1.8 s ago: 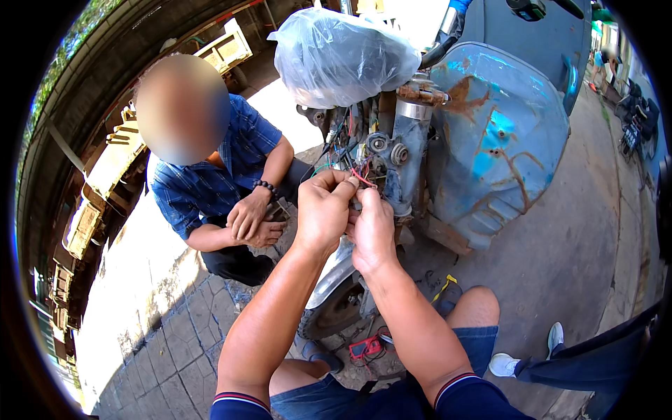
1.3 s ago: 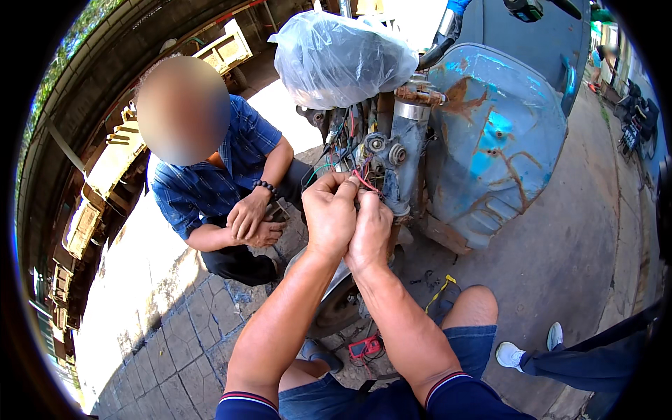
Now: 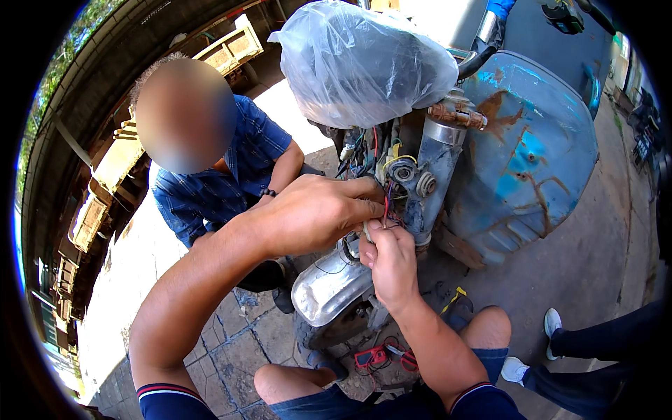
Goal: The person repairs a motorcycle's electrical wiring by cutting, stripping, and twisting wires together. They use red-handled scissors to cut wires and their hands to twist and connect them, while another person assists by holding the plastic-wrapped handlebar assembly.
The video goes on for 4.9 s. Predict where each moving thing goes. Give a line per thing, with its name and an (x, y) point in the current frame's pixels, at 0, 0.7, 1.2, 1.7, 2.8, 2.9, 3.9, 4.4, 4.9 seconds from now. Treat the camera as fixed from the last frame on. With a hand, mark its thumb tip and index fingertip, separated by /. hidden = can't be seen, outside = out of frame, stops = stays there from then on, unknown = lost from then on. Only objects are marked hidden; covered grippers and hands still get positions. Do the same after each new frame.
small pale plastic wire plug: hidden hidden hidden hidden (360, 201) (358, 204) (342, 204) (342, 212) (342, 216)
multicolored wiring harness: (380, 197) (381, 182) (384, 179) (380, 175) (380, 189) (380, 192) (368, 197) stops
left hand: (352, 227)/(368, 213) (356, 225)/(365, 215) (350, 224)/(359, 212) (344, 224)/(357, 214) (345, 207)/(366, 193) (344, 207)/(365, 194) (341, 210)/(336, 168) (341, 221)/(338, 187) (341, 228)/(340, 199)
right hand: (372, 224)/(363, 234) (376, 218)/(364, 236) (367, 221)/(358, 232) (371, 224)/(361, 236) (366, 246)/(359, 237) (366, 248)/(358, 236) (362, 253)/(361, 221) (360, 253)/(371, 208) (368, 249)/(370, 217)

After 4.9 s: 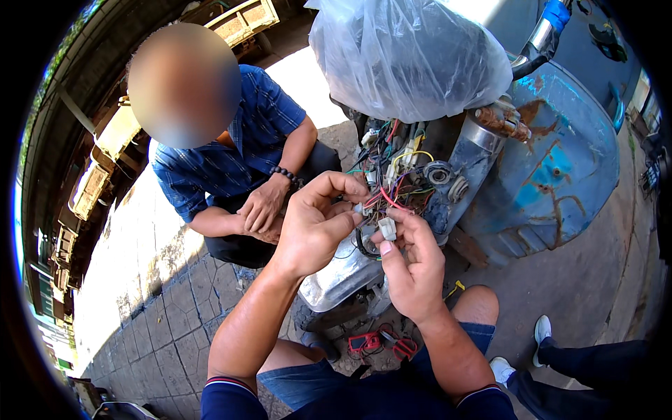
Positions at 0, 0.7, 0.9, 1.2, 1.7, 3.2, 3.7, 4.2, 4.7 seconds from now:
small pale plastic wire plug: (360, 209) (346, 199) (352, 204) (361, 212) (368, 219) (371, 221) (364, 215) stops
white plastic wire connector socket: (387, 228) (375, 236) (379, 237) (378, 236) (371, 236) (371, 233) (364, 225) (358, 224) (358, 224)
left hand: (358, 221)/(360, 191) (341, 212)/(354, 181) (339, 207)/(353, 181) (356, 223)/(368, 198) (357, 222)/(368, 208) (365, 226)/(365, 218) (359, 223)/(353, 202) (304, 292)/(300, 280) (295, 361)/(292, 355)
right hand: (383, 245)/(389, 212) (377, 252)/(397, 205) (379, 253)/(399, 210) (375, 251)/(388, 224) (369, 251)/(376, 234) (368, 245)/(373, 231) (372, 280)/(385, 248) (428, 331)/(425, 325) (449, 379)/(444, 380)

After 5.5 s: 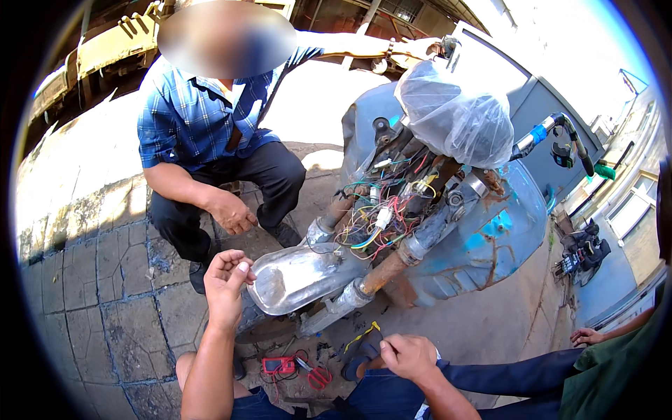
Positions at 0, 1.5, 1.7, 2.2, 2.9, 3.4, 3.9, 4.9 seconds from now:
multicolored wiring harness: (391, 208) (391, 208) (391, 208) (391, 208) (391, 208) (391, 208) (391, 208) (421, 219)
left hand: (244, 264)/(242, 256) (227, 255)/(227, 249) (236, 259)/(235, 246) (363, 257)/(365, 234) (374, 258)/(378, 213) (375, 256)/(379, 208) (380, 247)/(378, 201) (370, 261)/(374, 223)
right hand: (387, 341)/(389, 342) (418, 305)/(418, 309) (417, 310)/(418, 312) (421, 317)/(422, 318) (433, 323)/(434, 323) (435, 324)/(435, 325) (434, 299)/(431, 298) (412, 221)/(413, 221)

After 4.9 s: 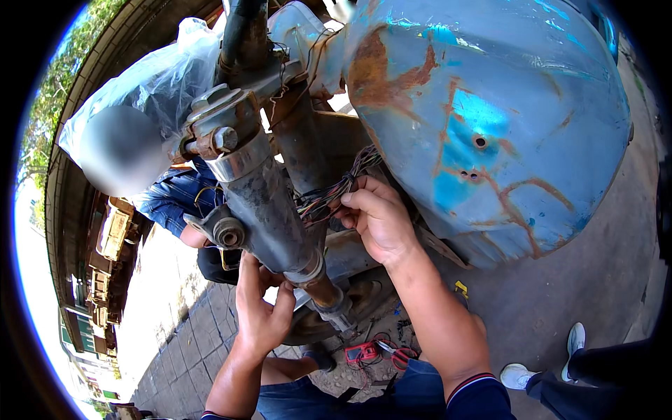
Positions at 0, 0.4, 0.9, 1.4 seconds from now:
multicolored wiring harness: (330, 199) (330, 202) (323, 201) (239, 232)
left hand: (285, 283)/(265, 241) (285, 283)/(270, 247) (290, 289)/(272, 247) (302, 335)/(284, 307)
right hand: (348, 195)/(346, 195) (356, 197)/(349, 197) (350, 189)/(338, 191) (366, 186)/(352, 191)

